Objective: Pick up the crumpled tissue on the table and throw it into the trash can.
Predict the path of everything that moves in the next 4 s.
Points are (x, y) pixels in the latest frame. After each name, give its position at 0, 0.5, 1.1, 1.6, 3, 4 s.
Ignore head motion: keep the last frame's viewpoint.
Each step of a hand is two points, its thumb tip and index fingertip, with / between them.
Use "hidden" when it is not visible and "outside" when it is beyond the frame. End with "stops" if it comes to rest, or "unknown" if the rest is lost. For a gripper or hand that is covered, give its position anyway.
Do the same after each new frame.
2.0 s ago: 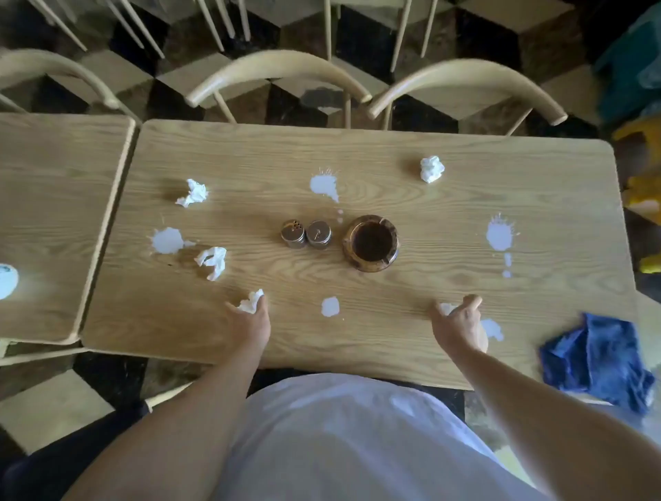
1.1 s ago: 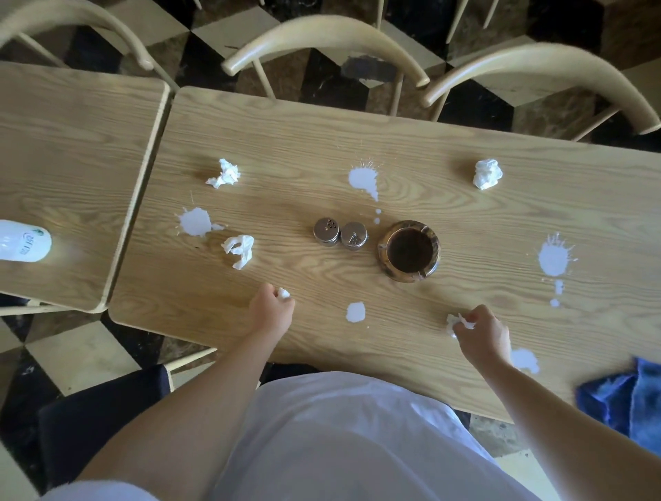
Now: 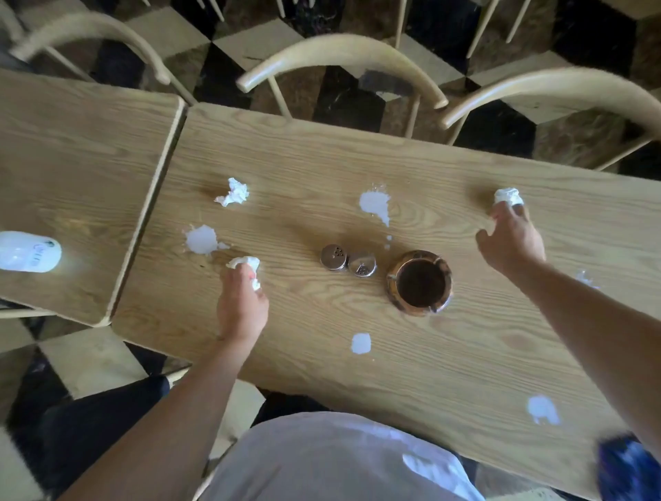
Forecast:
crumpled white tissue: (247, 268) (258, 274) (308, 301) hidden (269, 317) outside
crumpled white tissue: (507, 197) (493, 210) (429, 270) hidden hidden hidden
crumpled white tissue: (234, 192) (234, 192) (234, 192) (234, 192) (330, 334) outside
left hand: (256, 291)/(251, 279) (262, 282)/(255, 264) (302, 304)/(309, 286) (288, 294)/(281, 283) (265, 322)/(265, 311) outside
right hand: (481, 234)/(489, 215) (496, 216)/(490, 209) (417, 274)/(428, 267) (292, 292)/(281, 282) (323, 333)/(324, 327) outside

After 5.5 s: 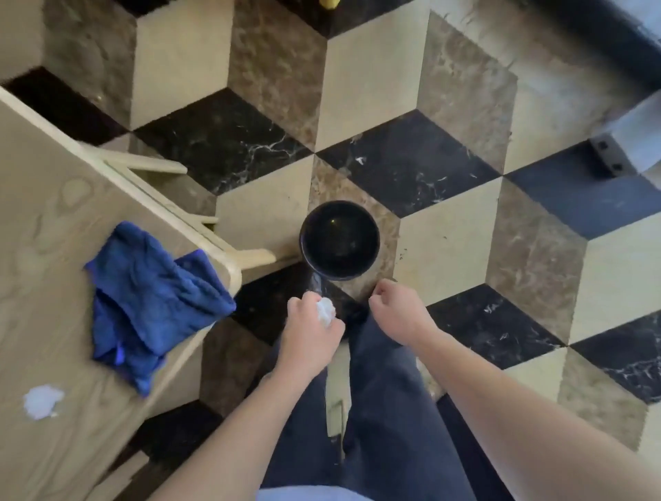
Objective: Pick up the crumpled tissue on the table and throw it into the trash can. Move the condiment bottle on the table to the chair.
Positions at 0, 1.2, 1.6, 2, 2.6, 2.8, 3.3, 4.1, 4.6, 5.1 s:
left hand: (335, 314)/(324, 302) (318, 288)/(311, 278) (281, 364)/(285, 364) outside outside outside outside outside outside outside
right hand: (381, 296)/(379, 304) (367, 285)/(368, 277) (361, 343)/(366, 338) (337, 454)/(342, 444) outside/(272, 476) outside outside outside outside outside

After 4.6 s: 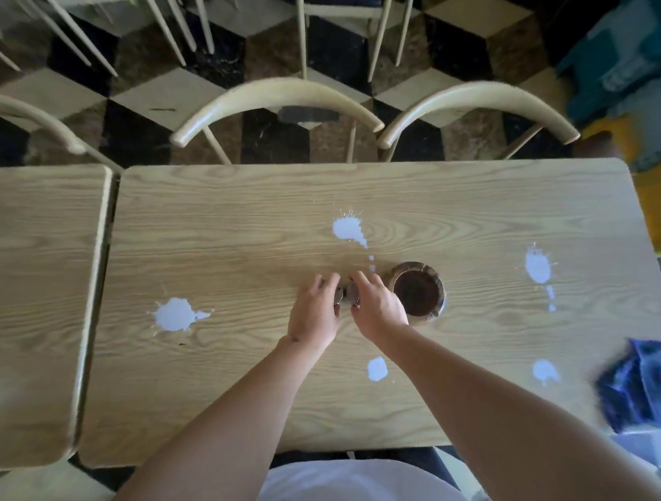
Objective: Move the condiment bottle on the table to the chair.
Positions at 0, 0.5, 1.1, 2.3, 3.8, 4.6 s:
metal-lidded condiment shaker: (339, 294) (374, 311) outside outside outside outside
metal-lidded condiment shaker: (352, 293) (424, 324) outside outside outside outside
left hand: (331, 307)/(336, 292) (369, 326)/(381, 288) outside outside outside outside
right hand: (359, 305)/(354, 285) (414, 344)/(428, 310) outside outside outside outside

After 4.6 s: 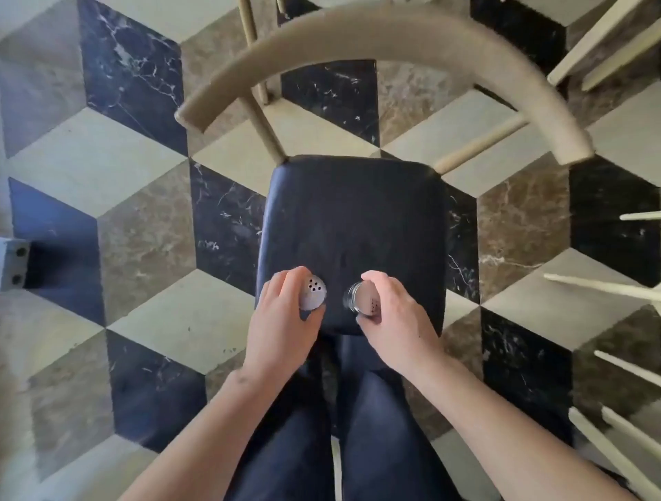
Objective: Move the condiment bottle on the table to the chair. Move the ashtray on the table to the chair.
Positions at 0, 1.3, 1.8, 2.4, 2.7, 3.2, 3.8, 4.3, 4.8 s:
metal-lidded condiment shaker: (312, 292) (337, 207) stops
metal-lidded condiment shaker: (362, 299) (376, 210) (382, 212) stops
left hand: (318, 306)/(311, 278) (338, 220)/(336, 197) (308, 254)/(294, 225) (276, 400)/(273, 391) (362, 432)/(350, 429) outside outside outside outside
right hand: (359, 316)/(362, 279) (373, 226)/(379, 196) (388, 256)/(407, 230) (411, 467)/(413, 460) outside outside outside outside outside

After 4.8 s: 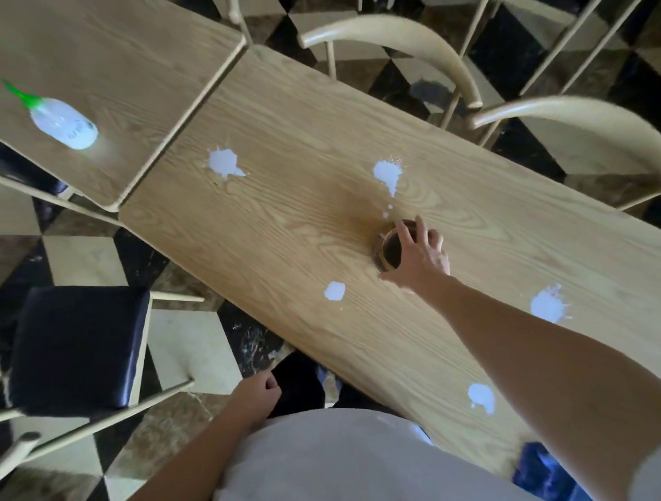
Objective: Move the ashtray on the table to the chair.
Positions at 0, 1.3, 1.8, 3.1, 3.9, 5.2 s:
round brown ashtray: (401, 248) (297, 492) outside outside outside outside
left hand: (273, 388)/(273, 395) outside outside outside outside outside
right hand: (380, 279)/(397, 220) outside/(267, 472) outside outside outside outside

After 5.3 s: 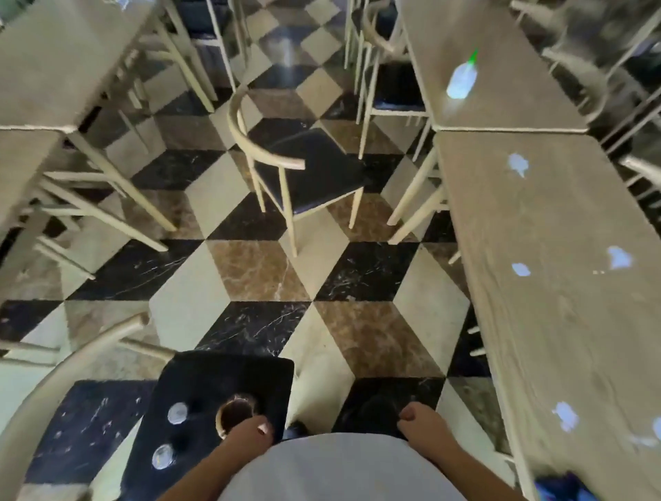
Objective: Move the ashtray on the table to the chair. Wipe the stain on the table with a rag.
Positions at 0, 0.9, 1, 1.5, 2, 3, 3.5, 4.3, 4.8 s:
blue rag: (565, 489) (565, 489) (565, 489) (565, 489) outside outside outside outside outside
right hand: (402, 421)/(400, 422) (502, 416)/(496, 431) (542, 412)/(508, 433) (502, 430)/(499, 432) outside outside outside outside outside

